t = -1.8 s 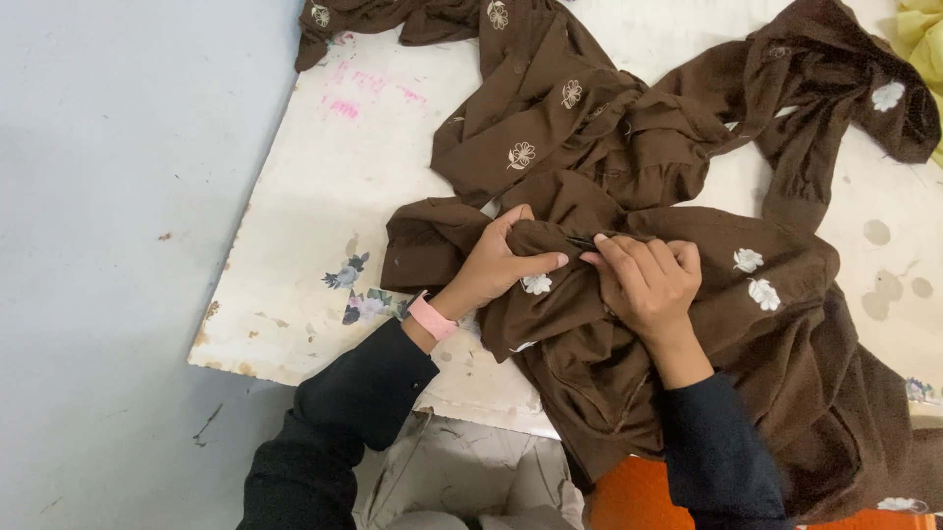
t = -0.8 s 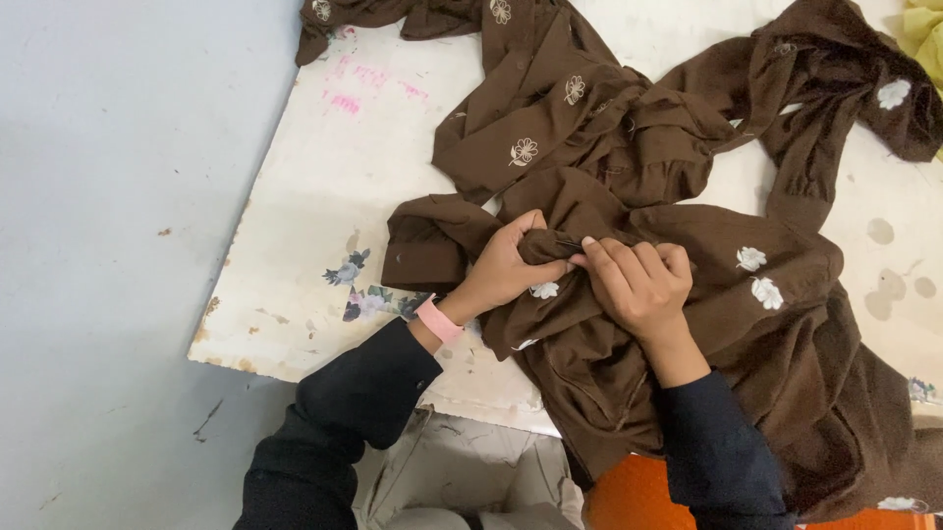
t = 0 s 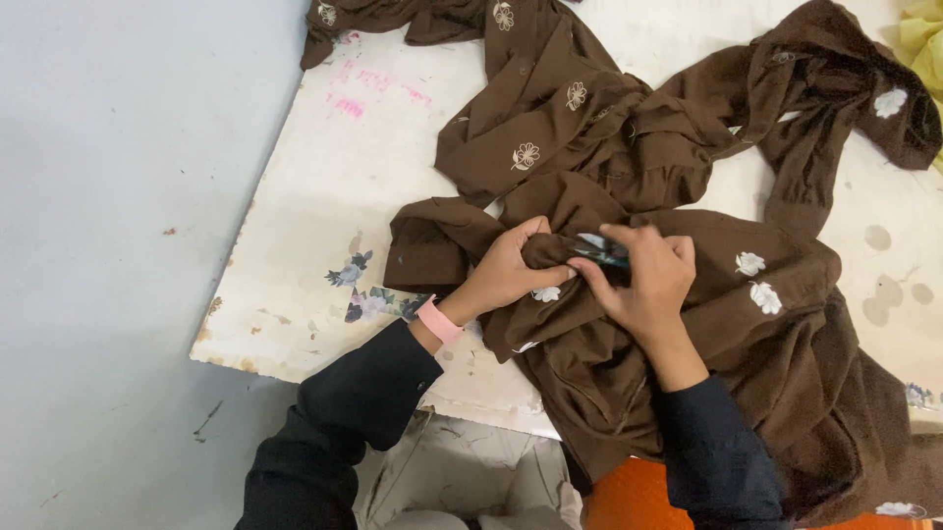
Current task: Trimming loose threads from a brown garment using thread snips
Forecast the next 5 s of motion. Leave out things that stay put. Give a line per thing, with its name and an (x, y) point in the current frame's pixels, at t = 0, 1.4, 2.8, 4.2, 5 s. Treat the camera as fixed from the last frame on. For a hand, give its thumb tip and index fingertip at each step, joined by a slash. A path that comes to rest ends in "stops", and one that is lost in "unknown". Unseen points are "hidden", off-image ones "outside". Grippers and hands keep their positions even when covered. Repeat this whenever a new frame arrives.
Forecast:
teal and black thread snips: (601, 250) (593, 252) (591, 247) (612, 263) (786, 230)
left hand: (567, 269)/(542, 264) (570, 257)/(534, 259) (569, 257)/(531, 259) (570, 256)/(550, 265) (569, 277)/(583, 238)
right hand: (583, 251)/(602, 231) (585, 250)/(593, 230) (599, 241)/(595, 236) (609, 241)/(605, 243) (786, 213)/(782, 224)

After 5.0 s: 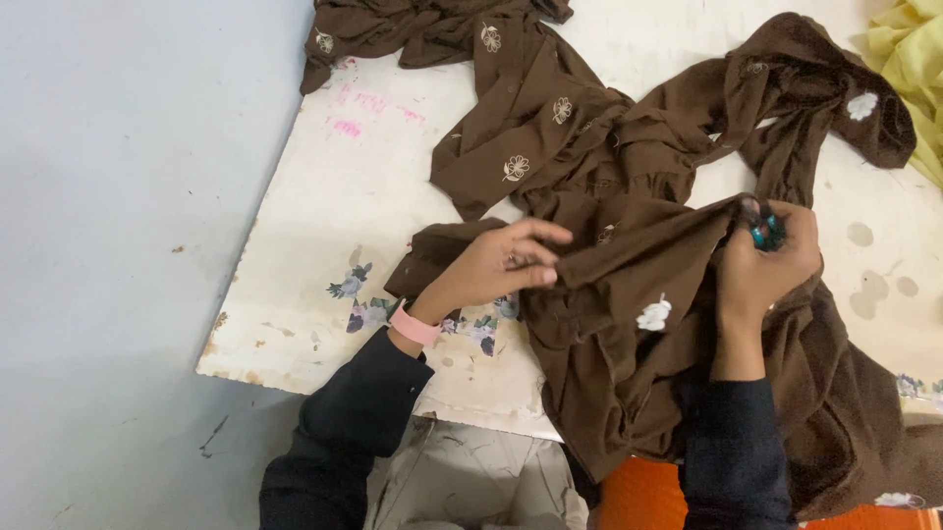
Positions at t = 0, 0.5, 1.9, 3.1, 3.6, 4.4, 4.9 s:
brown garment with white flowers: (685, 339) (677, 337) (683, 339) (677, 349) (545, 389) (673, 344) (647, 316)
teal and black thread snips: (762, 228) (733, 247) (592, 249) (660, 260) (676, 438) (589, 228) (536, 260)
left hand: (557, 279)/(569, 242) (546, 261)/(567, 232) (555, 261)/(562, 222) (492, 204)/(490, 183) outside (516, 247)/(533, 191) (500, 224)/(506, 213)
right hand: (761, 212)/(758, 223) (712, 207)/(733, 200) (583, 252)/(593, 245) (641, 249)/(659, 233) (676, 411)/(649, 408) (571, 238)/(573, 215) (513, 259)/(525, 247)

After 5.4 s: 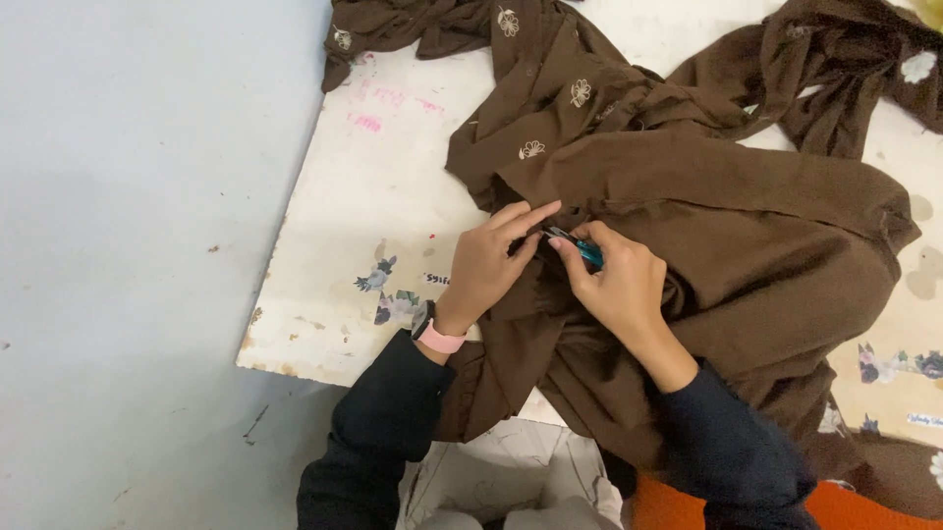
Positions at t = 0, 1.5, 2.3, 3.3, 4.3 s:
teal and black thread snips: (578, 246) (591, 234) (540, 306) (625, 224) (613, 229)
left hand: (536, 231)/(556, 198) (556, 273)/(554, 197) (544, 219)/(501, 158) (581, 226)/(575, 185) (573, 232)/(574, 197)
right hand: (560, 242)/(575, 239) (571, 233)/(580, 220) (541, 315)/(532, 291) (602, 234)/(615, 205) (598, 232)/(604, 224)

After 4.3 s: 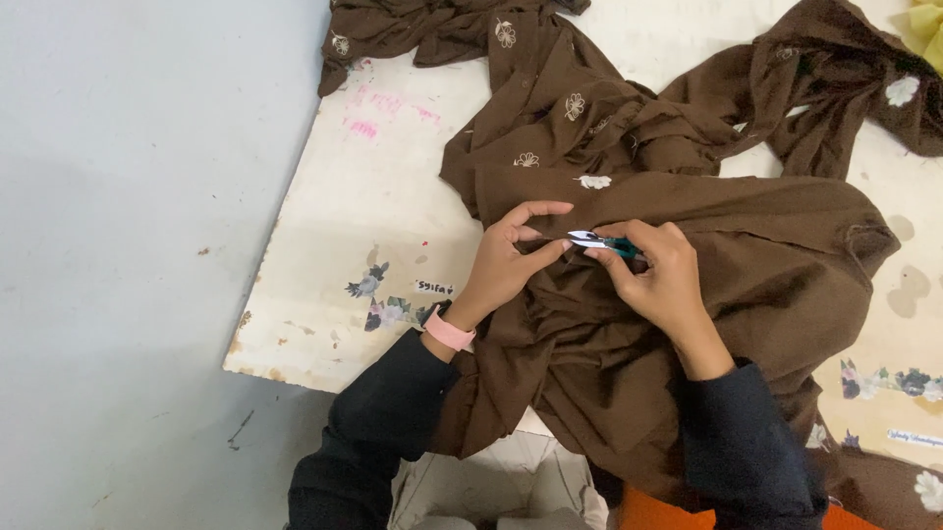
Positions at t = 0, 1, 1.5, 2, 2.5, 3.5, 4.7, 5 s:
teal and black thread snips: (604, 243) (603, 244) (606, 245) (621, 235) (628, 241) (613, 239) (577, 253) (603, 245)
left hand: (565, 245)/(567, 211) (570, 248)/(573, 208) (572, 252)/(570, 201) (555, 235)/(546, 180) (554, 242)/(546, 180) (544, 259)/(544, 176) stops
right hand: (590, 246)/(596, 238) (588, 244)/(592, 235) (590, 244)/(596, 236) (605, 241)/(614, 224) (617, 244)/(623, 232) (606, 244)/(610, 230) (581, 252)/(581, 247) (571, 264)/(588, 226)

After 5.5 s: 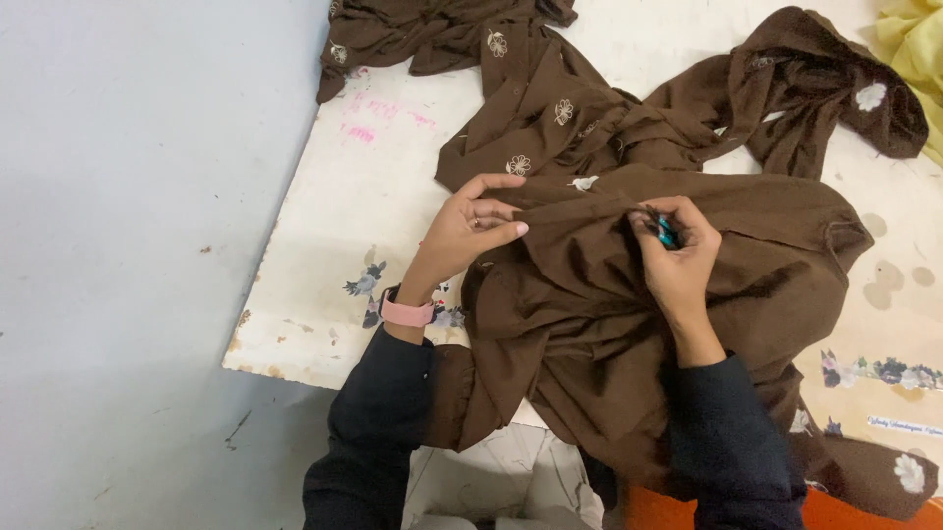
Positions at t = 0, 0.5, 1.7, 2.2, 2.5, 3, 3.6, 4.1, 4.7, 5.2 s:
brown garment with white flowers: (648, 321) (643, 318) hidden (622, 362) (616, 369) (603, 369) (612, 377) stops
teal and black thread snips: (665, 231) (638, 243) hidden (810, 394) (707, 426) (688, 367) (683, 381) (558, 431) (539, 431) (540, 426)
right hand: (633, 213)/(637, 208) (599, 229)/(613, 202) unknown

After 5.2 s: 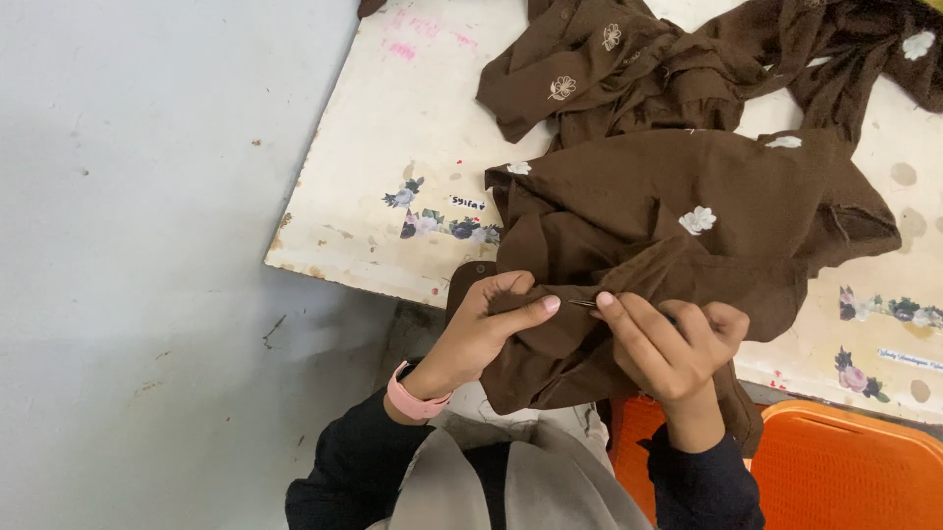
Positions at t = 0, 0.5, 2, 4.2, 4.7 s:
brown garment with white flowers: (670, 258) (672, 256) (667, 246) (516, 182) (695, 174)
teal and black thread snips: (589, 305) (612, 339) (763, 279) hidden hidden
left hand: (561, 298)/(507, 317) (544, 292)/(510, 305) (597, 342)/(621, 283) unknown
right hand: (634, 306)/(601, 301) (607, 302)/(605, 296) (737, 277)/(771, 260) (813, 287)/(810, 253) unknown

